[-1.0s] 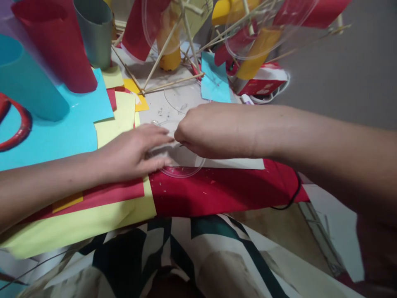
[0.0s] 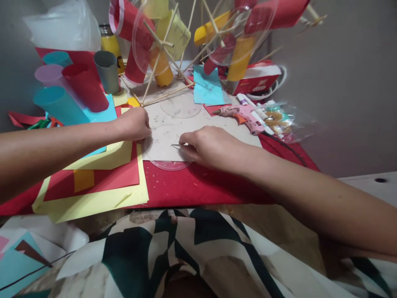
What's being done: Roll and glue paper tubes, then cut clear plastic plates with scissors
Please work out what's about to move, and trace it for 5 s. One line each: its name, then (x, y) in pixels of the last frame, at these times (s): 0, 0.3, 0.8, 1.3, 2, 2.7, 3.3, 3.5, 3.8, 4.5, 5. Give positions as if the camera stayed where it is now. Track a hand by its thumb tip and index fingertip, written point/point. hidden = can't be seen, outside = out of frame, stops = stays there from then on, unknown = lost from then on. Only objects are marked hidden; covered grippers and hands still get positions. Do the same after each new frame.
clear round plastic plate: (170, 147) (170, 147) (174, 154) (177, 162) (174, 165) (174, 160) (174, 106) (161, 105) (150, 100) (145, 109) (146, 113)
small red-handled scissors: (181, 147) (201, 126) (196, 130) (193, 130) (193, 131) (215, 150) (255, 78) (233, 79) (221, 62) (168, 114) (167, 120)
right hand: (187, 148)/(184, 150) (195, 135)/(190, 125) (192, 135)/(189, 123) (188, 136)/(184, 126) (191, 139)/(186, 127) (200, 154)/(208, 136) (215, 97)/(257, 46) (200, 92)/(238, 41) (195, 79)/(217, 30) (169, 115)/(159, 117) (169, 121)/(161, 124)

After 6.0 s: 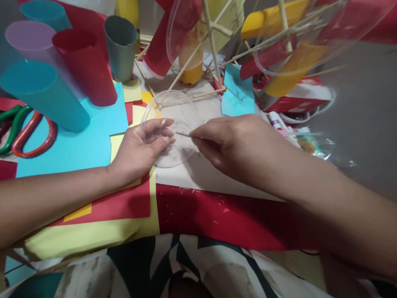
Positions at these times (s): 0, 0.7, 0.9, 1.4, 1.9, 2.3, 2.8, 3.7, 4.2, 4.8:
clear round plastic plate: (171, 129) (169, 133) (169, 132) (168, 133) (165, 129) (171, 132) (181, 140) (176, 136) (177, 138) (177, 139)
small red-handled scissors: (192, 137) (180, 134) (179, 133) (174, 134) (216, 129) (224, 116) (230, 131) (238, 113) (246, 109) (247, 106)
left hand: (174, 139)/(174, 125) (168, 141)/(172, 126) (168, 140)/(172, 126) (169, 137)/(170, 131) (167, 132)/(167, 128) (168, 136)/(169, 128) (172, 143)/(175, 134) (167, 138)/(166, 129) (171, 139)/(170, 129) (169, 139)/(170, 130)
right hand: (199, 141)/(197, 148) (183, 135)/(185, 146) (181, 136)/(183, 145) (192, 137)/(188, 147) (209, 141)/(210, 131) (210, 121)/(217, 119) (205, 141)/(209, 133) (225, 113)/(217, 122) (235, 102)/(225, 120) (237, 107)/(222, 125)

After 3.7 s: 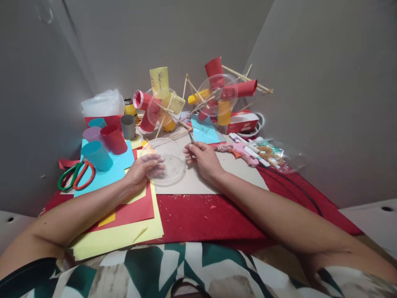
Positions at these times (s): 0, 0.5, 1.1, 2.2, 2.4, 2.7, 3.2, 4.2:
clear round plastic plate: (164, 161) (165, 162) (166, 163) (166, 169) (165, 170) (166, 170) (164, 168) (163, 167)

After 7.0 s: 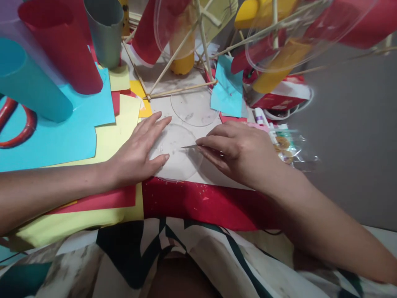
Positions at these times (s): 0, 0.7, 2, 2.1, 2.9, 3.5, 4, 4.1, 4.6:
clear round plastic plate: (174, 151) (173, 153) (171, 152) (171, 152) (174, 158) (177, 158) (173, 164) (173, 163) (173, 166)
small red-handled scissors: (198, 147) (189, 151) (182, 154) (183, 154) (191, 158) (205, 151) (212, 149) (206, 147) (209, 143)
left hand: (167, 158)/(175, 125) (168, 181)/(170, 167) (146, 135)/(157, 122) (146, 134)/(156, 123) (157, 131)/(156, 141) (150, 139)/(152, 141) (150, 141)/(152, 144) (150, 142)/(151, 146) (155, 144)/(151, 148)
right hand: (198, 148)/(198, 149) (192, 151)/(193, 153) (195, 155)/(195, 161) (197, 156)/(196, 161) (194, 161)/(191, 159) (207, 154)/(201, 153) (200, 154)/(206, 153) (198, 153)/(204, 152) (198, 148)/(206, 149)

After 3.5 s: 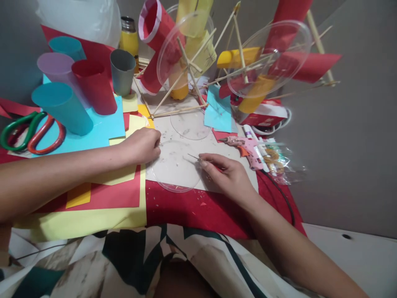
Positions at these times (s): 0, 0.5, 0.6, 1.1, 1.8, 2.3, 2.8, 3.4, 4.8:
clear round plastic plate: (177, 166) (174, 171) (174, 170) (174, 173) (174, 187) (175, 194) (174, 201) (177, 189) (176, 146)
small red-handled scissors: (201, 160) (206, 157) (201, 156) (203, 153) (196, 159) (190, 164) (196, 165) (206, 156) (192, 153)
left hand: (154, 150)/(156, 152) (154, 151)/(156, 154) (154, 152)/(155, 156) (158, 154)/(155, 157) (158, 159)/(155, 161) (154, 176)/(159, 173) (154, 182)/(157, 178) (181, 167)/(164, 168) (180, 146)/(176, 141)
right hand: (202, 162)/(198, 162) (196, 161)/(202, 161) (195, 161)/(200, 161) (194, 157)/(202, 158) (191, 163)/(196, 166) (187, 167)/(192, 170) (186, 170)/(194, 172) (197, 163)/(200, 164) (194, 154)/(191, 156)

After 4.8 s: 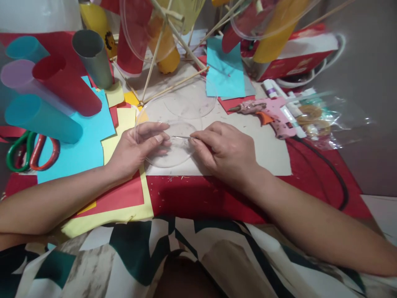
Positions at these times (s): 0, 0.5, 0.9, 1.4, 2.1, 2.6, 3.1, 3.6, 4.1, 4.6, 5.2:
clear round plastic plate: (166, 136) (166, 135) (162, 137) (159, 141) (165, 131) (177, 130) (163, 146) (132, 93) (189, 110) (189, 117) (188, 108)
small red-handled scissors: (190, 138) (188, 140) (168, 139) (167, 140) (177, 131) (181, 162) (177, 144) (186, 163) (186, 170) (186, 164) (187, 167)
left hand: (170, 136)/(167, 129) (173, 138)/(167, 130) (164, 140)/(161, 132) (160, 144)/(163, 134) (150, 142)/(161, 125) (155, 157)/(169, 139) (149, 149)/(168, 128) (135, 114)/(139, 103) (177, 96)/(173, 89) (168, 109)/(164, 94) (169, 105)/(165, 88)
right hand: (191, 140)/(190, 142) (188, 142)/(190, 142) (179, 140)/(179, 142) (170, 143)/(175, 147) (181, 138)/(181, 136) (170, 151)/(171, 162) (171, 150)/(165, 154) (184, 169)/(176, 165) (184, 175)/(173, 172) (183, 170)/(174, 168) (185, 172)/(176, 171)

